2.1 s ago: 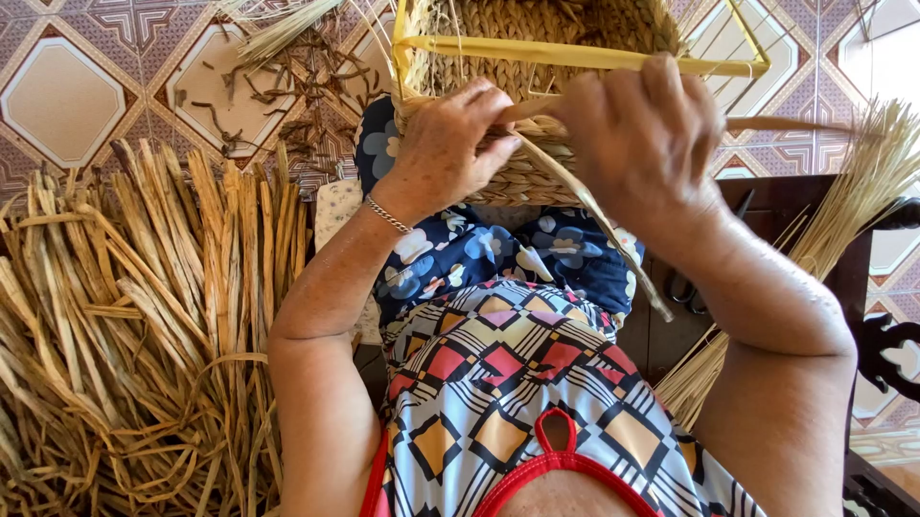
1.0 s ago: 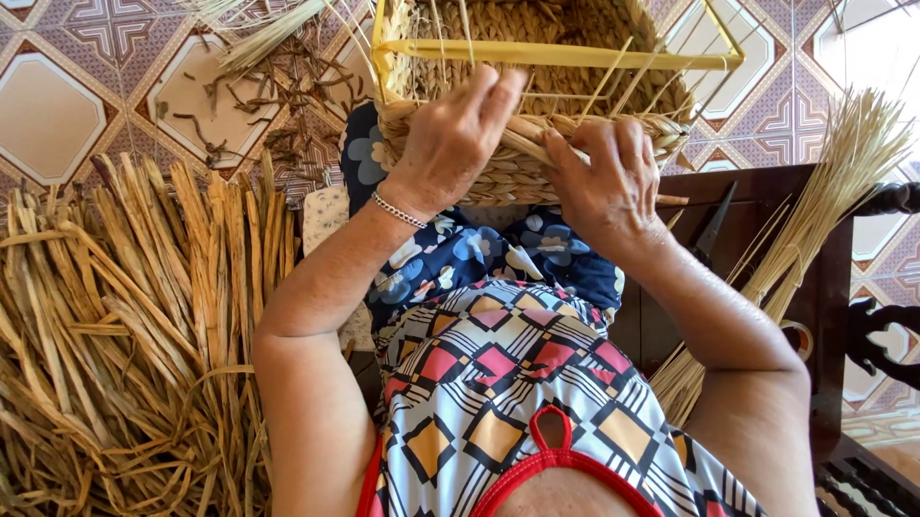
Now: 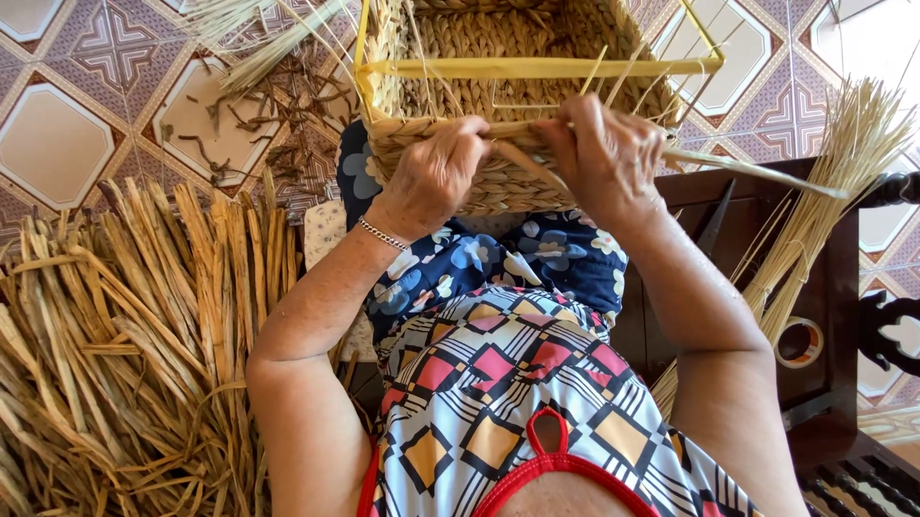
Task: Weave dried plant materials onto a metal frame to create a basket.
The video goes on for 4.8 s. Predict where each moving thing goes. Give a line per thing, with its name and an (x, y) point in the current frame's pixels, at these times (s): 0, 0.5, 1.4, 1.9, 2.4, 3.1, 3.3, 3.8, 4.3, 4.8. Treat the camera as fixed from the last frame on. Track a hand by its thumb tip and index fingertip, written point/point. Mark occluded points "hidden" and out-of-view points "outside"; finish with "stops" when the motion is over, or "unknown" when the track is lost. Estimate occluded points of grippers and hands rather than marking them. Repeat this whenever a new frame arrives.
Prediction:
woven basket on yellow metal frame: (510, 89) (516, 87) (518, 98) (523, 100) (517, 100) (513, 94) (510, 95) (523, 105) (525, 105) (516, 106)
dried plant strand with pale tapered tip: (704, 158) (652, 186) (687, 197) (723, 167) (673, 182) (682, 175) (684, 178) (684, 190) (580, 221) (580, 221)
short tan dried plant strand: (535, 168) (548, 159) (519, 158) (515, 184) (503, 173) (508, 148) (494, 79) (584, 52) (585, 148) (568, 150)
left hand: (491, 142)/(474, 147) (511, 102)/(511, 79) (498, 139)/(505, 106) (497, 164)/(524, 125) (473, 30)/(490, 22) (488, 94)/(482, 82) (508, 39)/(497, 34) (542, 120)/(525, 122) (552, 148)/(577, 142) (552, 140)/(568, 142)
right hand: (545, 118)/(577, 116) (581, 187)/(600, 181) (542, 159)/(538, 154) (533, 177)/(537, 167) (533, 180)/(526, 156) (519, 178)/(524, 173) (522, 185)/(507, 164) (529, 199)/(514, 168) (614, 165)/(619, 147) (594, 158)/(598, 150)

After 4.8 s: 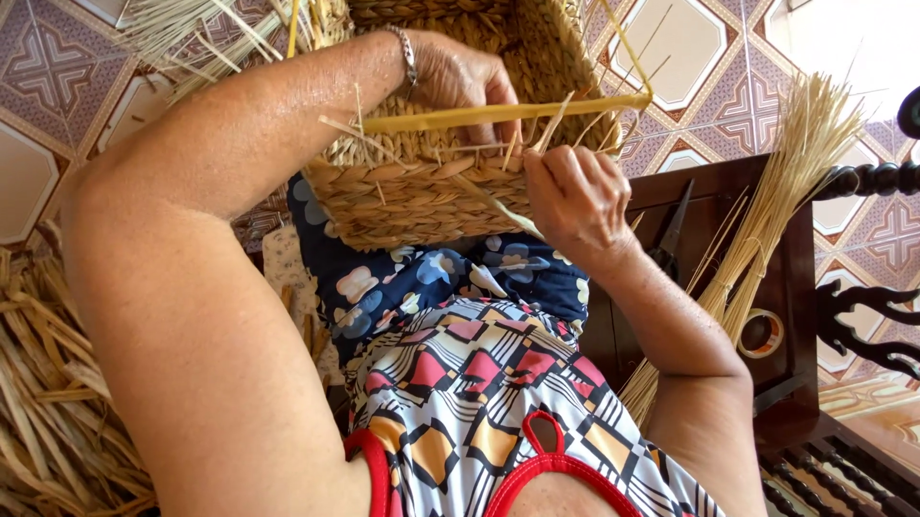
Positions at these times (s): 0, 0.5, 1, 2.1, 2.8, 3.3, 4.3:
woven basket on yellow metal frame: (457, 118) (432, 114) (427, 109) (447, 86) (455, 113) (463, 101) (463, 113)
short tan dried plant strand: (510, 155) (492, 148) (478, 143) (541, 130) (532, 147) (535, 138) (529, 132)
left hand: (496, 146)/(513, 147) (335, 61)/(342, 83) (332, 76)/(329, 82) (349, 59)/(346, 68) (308, 84)/(319, 108) (329, 75)/(337, 105) (337, 49)/(344, 77)
right hand: (534, 161)/(535, 153) (508, 94)/(503, 98) (510, 149)/(514, 156) (591, 125)/(598, 145) (576, 141)/(591, 160) (577, 138)/(587, 155) (572, 125)/(581, 144)

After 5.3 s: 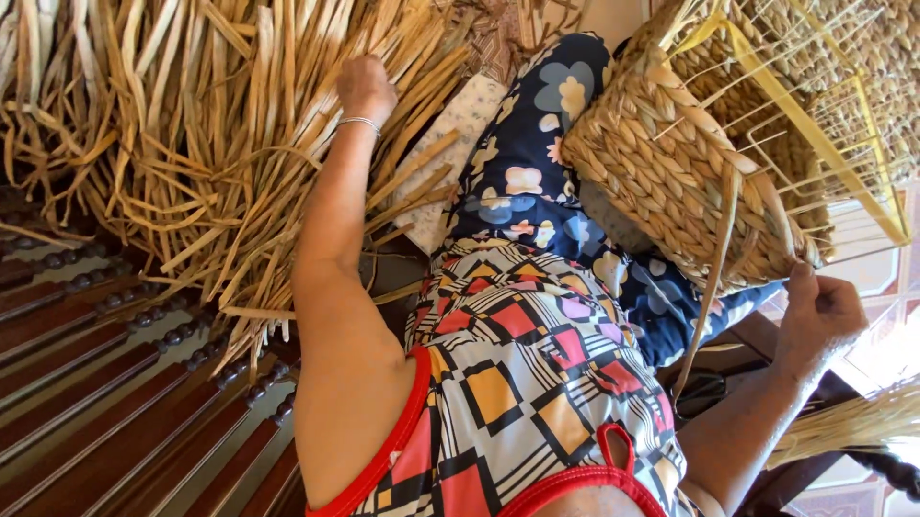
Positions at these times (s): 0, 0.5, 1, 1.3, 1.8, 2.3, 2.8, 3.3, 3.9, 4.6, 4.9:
woven basket on yellow metal frame: (719, 151) (774, 191) (782, 209) (796, 202) (789, 194) (821, 214) (812, 229) (800, 236) (762, 210) (780, 214) (785, 209)
short tan dried plant strand: (783, 230) (772, 257) (772, 257) (761, 246) (755, 243) hidden hidden hidden hidden hidden hidden
long dried plant strand: (381, 50) (700, 250) (734, 382) (697, 337) (724, 316) (800, 284) (759, 388) (737, 396) (778, 329) (810, 282) (801, 268)
left hand: (391, 89)/(375, 86) (633, 244)/(642, 237) (738, 235)/(749, 228) (726, 229)/(736, 228) (732, 215)/(760, 212) (752, 246)/(800, 240) (772, 279)/(784, 274) (801, 274)/(828, 270) (765, 231)/(745, 223) (739, 275)/(775, 254) (750, 251)/(760, 251)
right hand: (802, 283)/(796, 290) (725, 268)/(719, 225) outside (809, 277)/(826, 283) (816, 274)/(817, 273) (820, 288)/(832, 288) (816, 314)/(837, 324) (778, 340)/(788, 356) (770, 317)/(792, 311) (840, 296)/(846, 302) (794, 275)/(830, 293)

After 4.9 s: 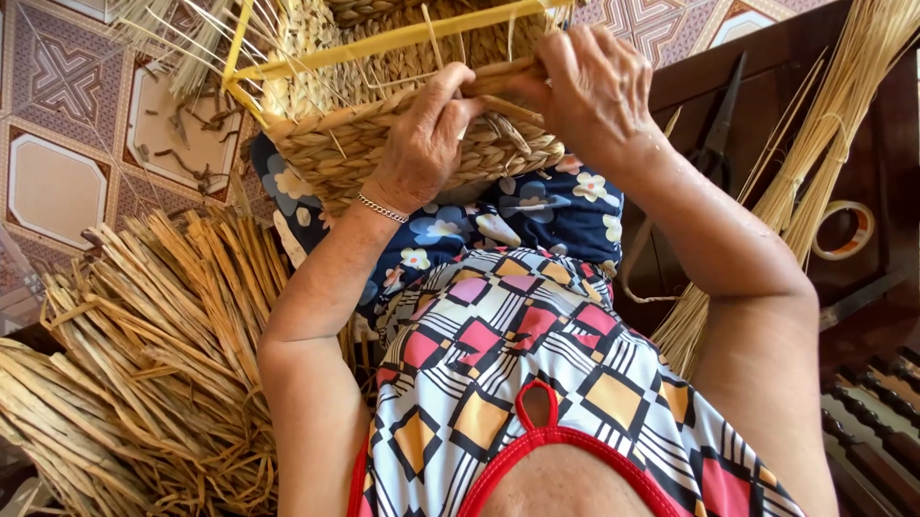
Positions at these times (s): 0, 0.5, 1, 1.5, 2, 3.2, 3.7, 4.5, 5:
woven basket on yellow metal frame: (405, 86) (417, 79) (419, 77) (421, 74) (412, 76) (379, 94) (367, 99) (418, 74) (429, 75)
long dried plant strand: (510, 75) (537, 110) (551, 103) (544, 112) (538, 60) (519, 119) (532, 140) (583, 96) (596, 102)
left hand: (472, 107)/(469, 104) (496, 60)/(487, 26) (495, 85)/(523, 50) (493, 93)/(526, 41) (544, 96)/(524, 77) (490, 93)/(476, 90) (479, 75)/(474, 76) (255, 161)/(262, 149) (207, 274)/(205, 268)
right hand: (514, 85)/(554, 61) (546, 103)/(574, 105) (574, 103)/(589, 108) (577, 121)/(588, 116) (571, 12)/(570, 7) (522, 78)/(558, 79) (527, 95)/(547, 99) (585, 42)/(607, 53) (598, 49)/(619, 57)

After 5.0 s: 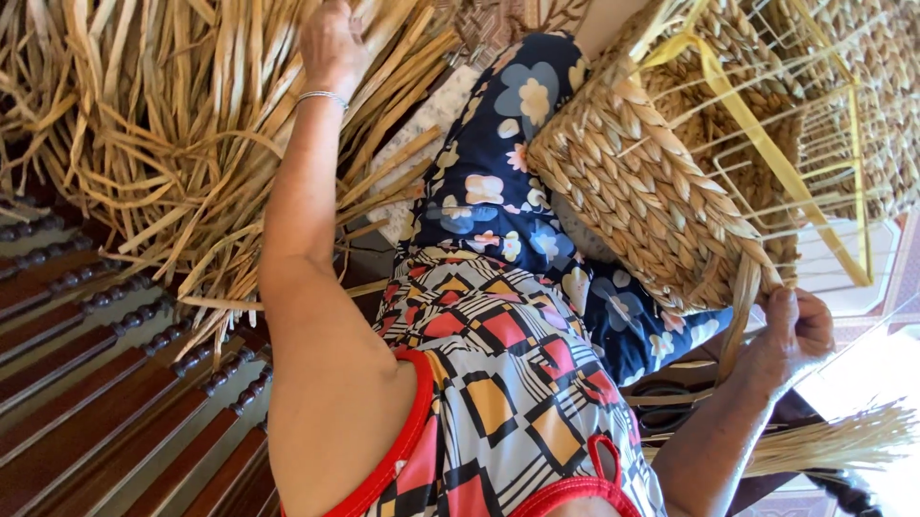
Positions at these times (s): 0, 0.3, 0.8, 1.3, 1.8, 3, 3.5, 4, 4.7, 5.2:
woven basket on yellow metal frame: (690, 165) (699, 161) (798, 204) (764, 194) (794, 204) (784, 199) (773, 198) (760, 193) (777, 210) (781, 210)
long dried plant strand: (740, 309) (744, 313) (834, 364) (816, 406) hidden hidden hidden hidden hidden hidden
long dried plant strand: (359, 17) (425, 1) (788, 336) (792, 360) (838, 349) (812, 341) (825, 406) (782, 354) (802, 358) outside
left hand: (339, 20)/(345, 15) (421, 12)/(417, 22) (764, 319)/(780, 310) (782, 265)/(824, 269) (800, 295)/(839, 279) (811, 283)/(812, 284) (796, 291)/(824, 287) (799, 291)/(791, 282) (791, 276)/(858, 279) (825, 295)/(844, 284)
right hand: (787, 291)/(785, 307) (789, 294)/(791, 310) (789, 342)/(804, 320) outside (813, 291)/(837, 309) (811, 343)/(825, 347) (853, 324)/(862, 325) (807, 312)/(814, 331) (798, 373)/(818, 358) (874, 331)/(884, 334)

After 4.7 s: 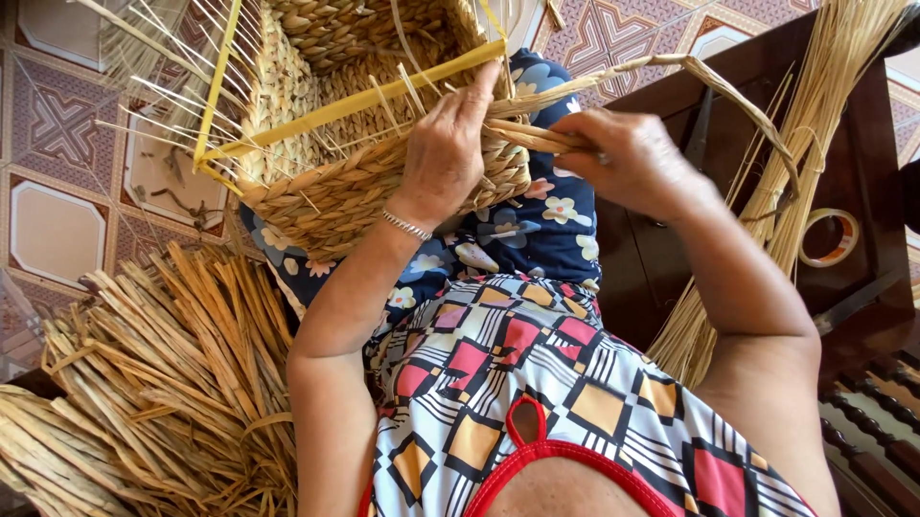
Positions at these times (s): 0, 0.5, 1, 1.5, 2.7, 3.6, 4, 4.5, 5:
woven basket on yellow metal frame: (377, 122) (369, 126) (354, 122) (362, 119) (356, 102) (382, 134) (425, 95) outside outside
long dried plant strand: (553, 141) (569, 31) (540, 18) (507, 15) (580, 41) (516, 187) (535, 192) (377, 120) (371, 77)
left hand: (476, 107)/(489, 58) (487, 101)/(481, 80) (488, 111)/(485, 80) (498, 130)/(493, 101) (518, 63)/(498, 64) (325, 220)/(335, 241) (364, 202)/(359, 218) (249, 70)/(260, 80) (242, 29)/(245, 39)
right hand: (556, 160)/(554, 130) (532, 78)/(537, 71) (502, 63)/(491, 55) (508, 63)/(532, 52) outside outside outside outside outside

